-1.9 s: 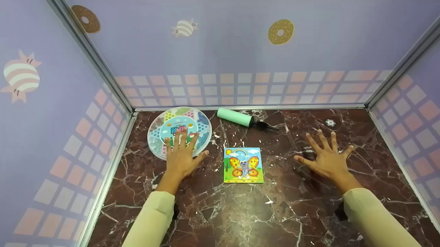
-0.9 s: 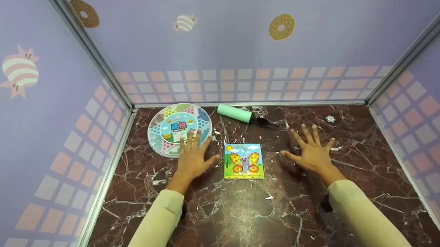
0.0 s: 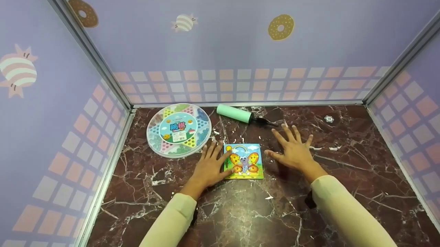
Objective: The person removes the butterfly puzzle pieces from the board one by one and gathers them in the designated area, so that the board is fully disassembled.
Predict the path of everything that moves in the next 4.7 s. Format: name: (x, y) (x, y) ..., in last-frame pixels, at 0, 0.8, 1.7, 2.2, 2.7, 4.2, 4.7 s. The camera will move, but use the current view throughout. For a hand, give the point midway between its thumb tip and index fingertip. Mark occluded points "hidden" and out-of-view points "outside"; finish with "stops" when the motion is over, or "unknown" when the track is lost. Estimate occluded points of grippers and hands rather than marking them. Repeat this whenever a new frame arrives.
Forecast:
right hand: (267, 137) (252, 145) (239, 151) (235, 150) (231, 150) stops

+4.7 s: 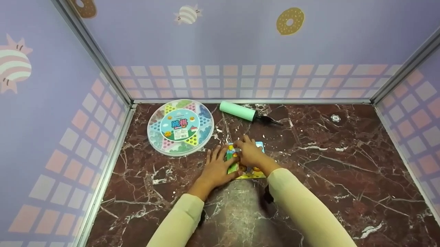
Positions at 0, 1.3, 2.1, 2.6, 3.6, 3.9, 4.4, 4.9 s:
puzzle piece with yellow sun: (233, 148) (233, 148) (237, 148) (243, 147) (267, 146) (272, 146) stops
right hand: (233, 147) (231, 146) (232, 146) (239, 147) (264, 145) (269, 146) stops

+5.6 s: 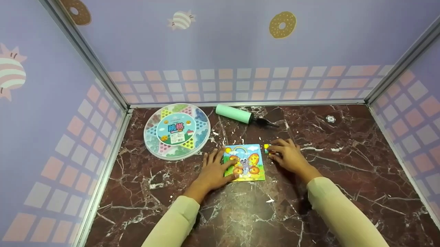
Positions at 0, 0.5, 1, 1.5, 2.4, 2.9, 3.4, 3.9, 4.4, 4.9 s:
right hand: (265, 150) (265, 149) (258, 147) (246, 151) (239, 151) stops

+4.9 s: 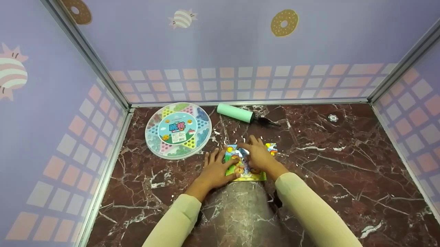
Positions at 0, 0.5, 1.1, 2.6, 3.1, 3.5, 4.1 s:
puzzle piece with rainbow: (243, 150) (243, 152) (241, 154) (259, 148) (269, 147) (279, 146) (286, 148)
right hand: (241, 148) (239, 149) (238, 153) (256, 146) (265, 145) (276, 143) (282, 144)

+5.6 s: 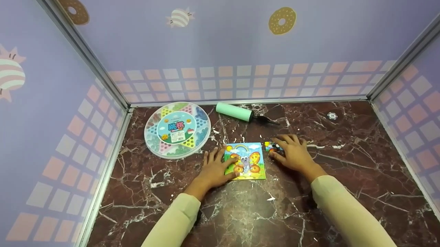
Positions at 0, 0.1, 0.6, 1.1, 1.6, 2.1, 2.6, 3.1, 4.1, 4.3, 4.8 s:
right hand: (268, 143) (267, 143) (257, 146) (251, 148) (251, 145) (250, 147) stops

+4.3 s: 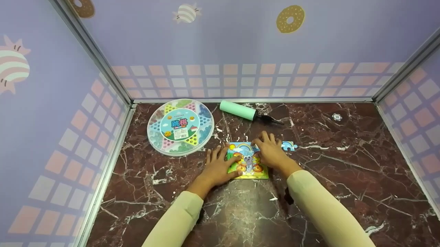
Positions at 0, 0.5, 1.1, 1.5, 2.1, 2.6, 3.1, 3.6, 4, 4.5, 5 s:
puzzle piece with cloud: (256, 148) (256, 148) (256, 148) (257, 147) (260, 147) (262, 147) (264, 147) (272, 147) (279, 146) (291, 148) (300, 148)
right hand: (250, 147) (251, 147) (250, 148) (249, 149) (251, 152) (254, 152) (259, 149) (268, 150) (274, 149) (284, 145) (294, 145)

